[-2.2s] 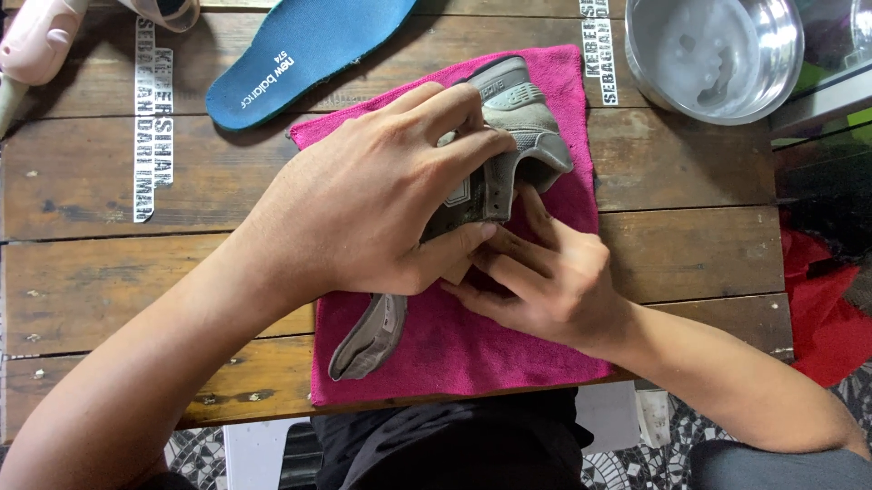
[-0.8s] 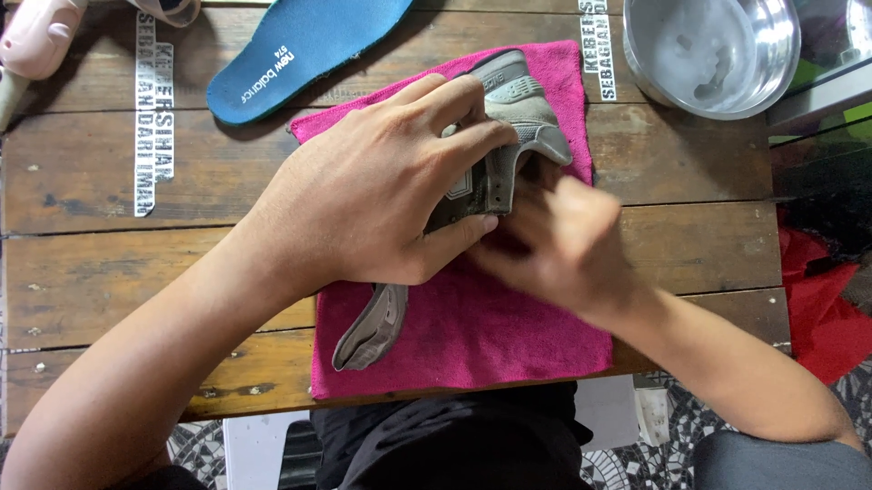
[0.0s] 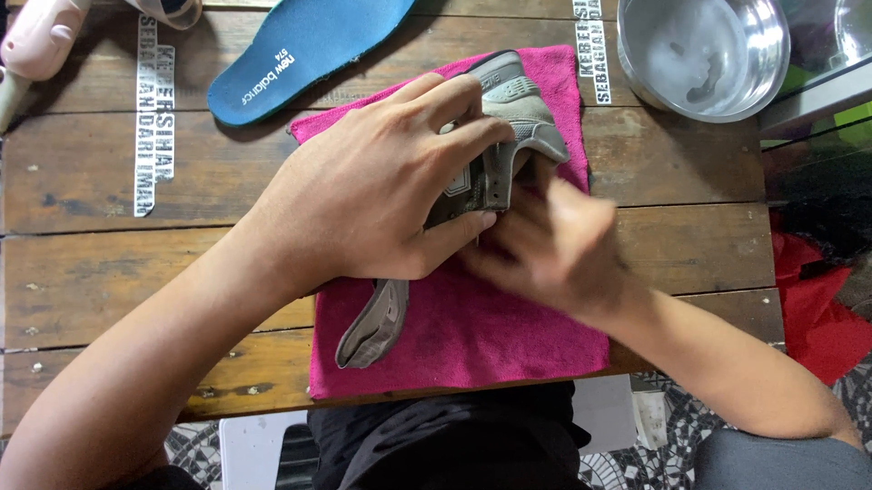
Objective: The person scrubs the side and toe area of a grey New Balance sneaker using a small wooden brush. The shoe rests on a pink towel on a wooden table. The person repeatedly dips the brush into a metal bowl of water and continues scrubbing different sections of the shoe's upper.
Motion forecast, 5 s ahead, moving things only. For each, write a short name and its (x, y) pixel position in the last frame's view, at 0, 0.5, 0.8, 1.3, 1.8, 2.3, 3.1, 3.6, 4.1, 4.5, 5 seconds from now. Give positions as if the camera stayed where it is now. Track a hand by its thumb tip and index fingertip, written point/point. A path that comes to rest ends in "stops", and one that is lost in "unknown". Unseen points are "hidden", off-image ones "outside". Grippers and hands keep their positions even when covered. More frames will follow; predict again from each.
small wooden brush: (501, 218) (493, 226) (488, 231) (497, 225) (509, 205) (508, 205) (507, 207) (511, 203) (504, 213) (476, 233) (500, 216)
right hand: (457, 236)/(490, 218) (460, 231)/(486, 206) (449, 251)/(494, 258) (462, 246)/(493, 253) (471, 232)/(514, 240) (471, 230)/(512, 229) (465, 230)/(505, 232) (472, 219)/(496, 209) (463, 232)/(483, 203) (448, 258)/(481, 247) (457, 236)/(494, 244)

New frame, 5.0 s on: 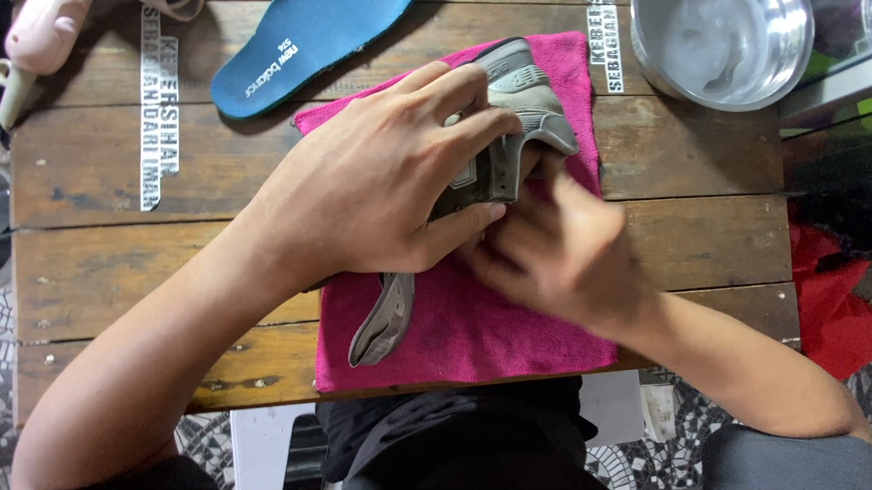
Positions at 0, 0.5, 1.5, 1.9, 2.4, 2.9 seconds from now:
small wooden brush: (507, 210) (516, 189) hidden hidden hidden hidden
right hand: (463, 230)/(501, 238) (472, 220)/(513, 214) (456, 244)/(497, 234) (447, 250)/(499, 250) (459, 237)/(491, 232) (469, 221)/(493, 208)

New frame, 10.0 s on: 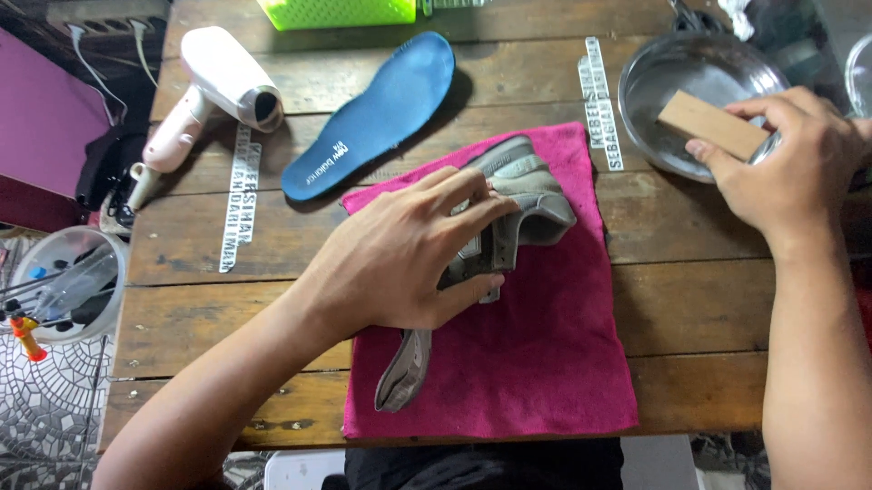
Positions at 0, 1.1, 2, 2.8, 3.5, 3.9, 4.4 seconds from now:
grey New Balance sneaker: (467, 244) (464, 238) (472, 256) (476, 255) stops
small wooden brush: (714, 127) (768, 122) (528, 279) (525, 290) (538, 271) (550, 250) (540, 261)
right hand: (689, 149)/(726, 122) (732, 118)/(792, 116) (514, 282)/(528, 257) (513, 282)/(534, 289) (525, 265)/(548, 279) (528, 264)/(540, 259) (533, 268)/(557, 295)

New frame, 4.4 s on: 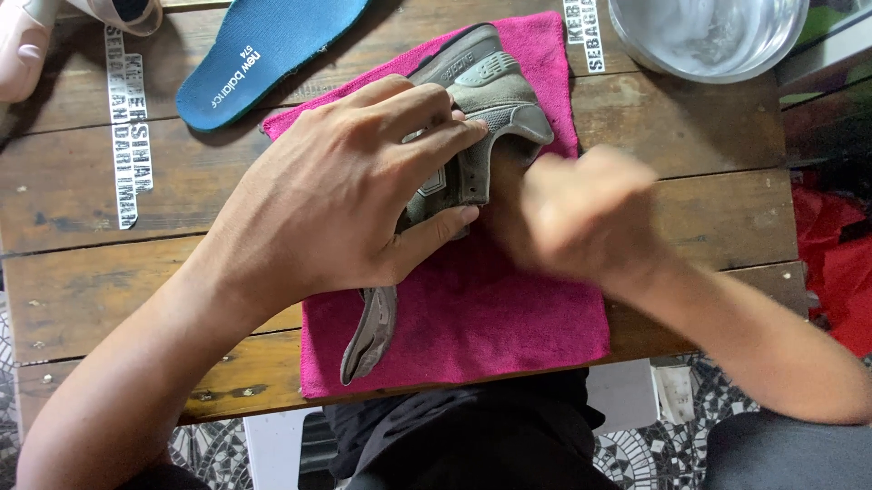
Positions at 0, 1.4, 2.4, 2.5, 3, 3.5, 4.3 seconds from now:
small wooden brush: (507, 180) (512, 160) (481, 225) (508, 160) (489, 219) (484, 228) (511, 177)
right hand: (499, 188)/(527, 218) (484, 178)/(521, 192) (453, 208)/(495, 217) (482, 174)/(524, 192) (466, 210)/(491, 223) (472, 222)/(485, 202) (480, 196)/(552, 216)

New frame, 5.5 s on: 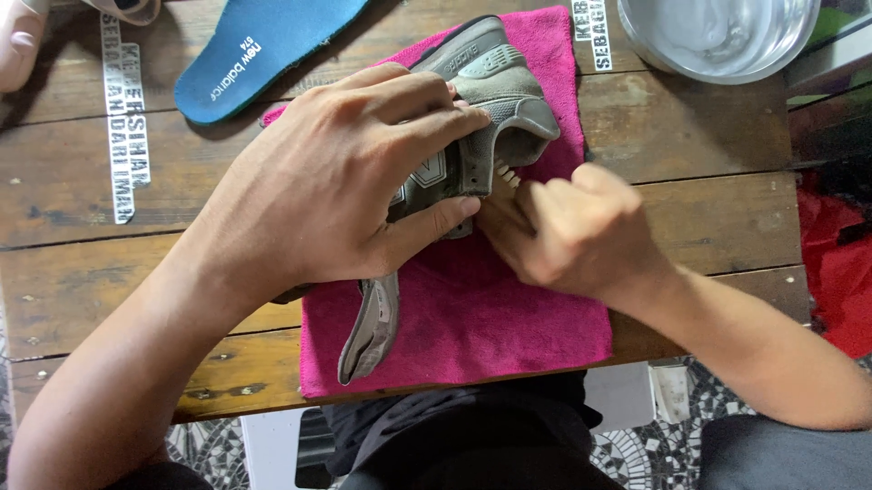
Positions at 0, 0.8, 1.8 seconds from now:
small wooden brush: (504, 195) (522, 155) (521, 158)
right hand: (486, 201)/(529, 216) (568, 150)/(582, 211) (553, 159)/(580, 212)

